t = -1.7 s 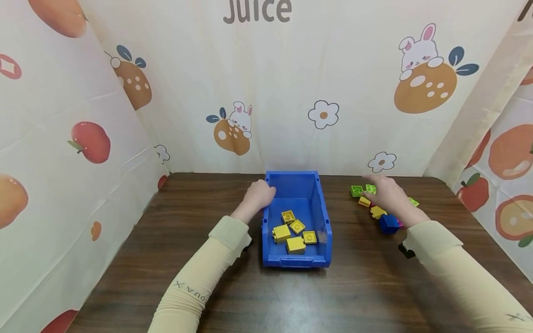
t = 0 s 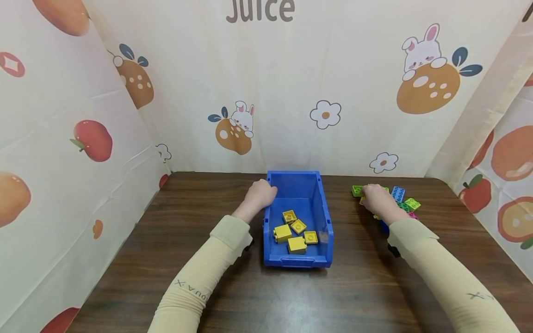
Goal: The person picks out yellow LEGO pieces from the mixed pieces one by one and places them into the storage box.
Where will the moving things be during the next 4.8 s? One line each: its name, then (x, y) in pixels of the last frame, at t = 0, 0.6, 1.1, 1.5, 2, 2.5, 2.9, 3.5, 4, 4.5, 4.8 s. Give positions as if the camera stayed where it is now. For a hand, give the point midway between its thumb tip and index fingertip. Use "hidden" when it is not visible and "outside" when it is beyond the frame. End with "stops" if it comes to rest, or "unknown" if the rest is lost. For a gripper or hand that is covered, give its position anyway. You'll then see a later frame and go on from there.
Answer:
small yellow LEGO brick: (362, 201) hidden hidden hidden hidden hidden (353, 184) (331, 181) (313, 190) (303, 203) (302, 208)
right hand: (363, 199) (364, 200) (364, 201) (364, 201) (363, 195) (362, 189) (353, 183) (331, 181) (311, 193) (300, 209) (300, 214)

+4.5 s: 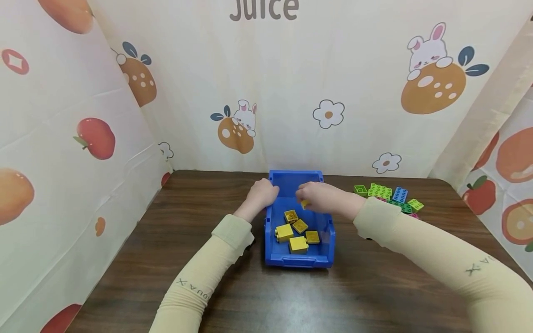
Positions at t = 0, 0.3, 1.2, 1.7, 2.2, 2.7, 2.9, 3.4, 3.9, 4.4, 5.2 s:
small yellow LEGO brick: (306, 203) (304, 208) (306, 215) stops
right hand: (302, 209) (302, 214) (301, 215) (303, 213) (310, 201) (336, 180) (345, 176) (366, 180) (374, 195) (379, 206) (381, 213)

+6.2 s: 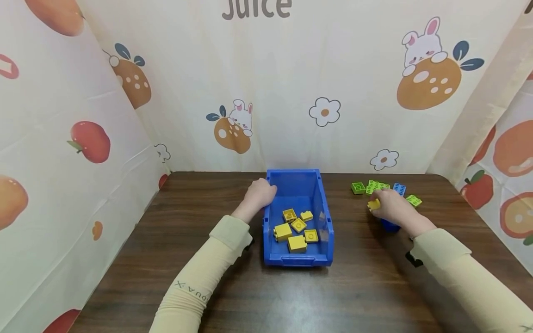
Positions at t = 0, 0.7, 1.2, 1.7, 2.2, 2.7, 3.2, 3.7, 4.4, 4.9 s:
square yellow LEGO brick: (374, 204) (376, 187) (366, 178) (338, 169) (310, 172) (291, 182) (285, 188) (293, 200) stops
right hand: (375, 208) (375, 191) (364, 181) (337, 172) (309, 175) (289, 187) (282, 191) (286, 200) (291, 202) (295, 197)

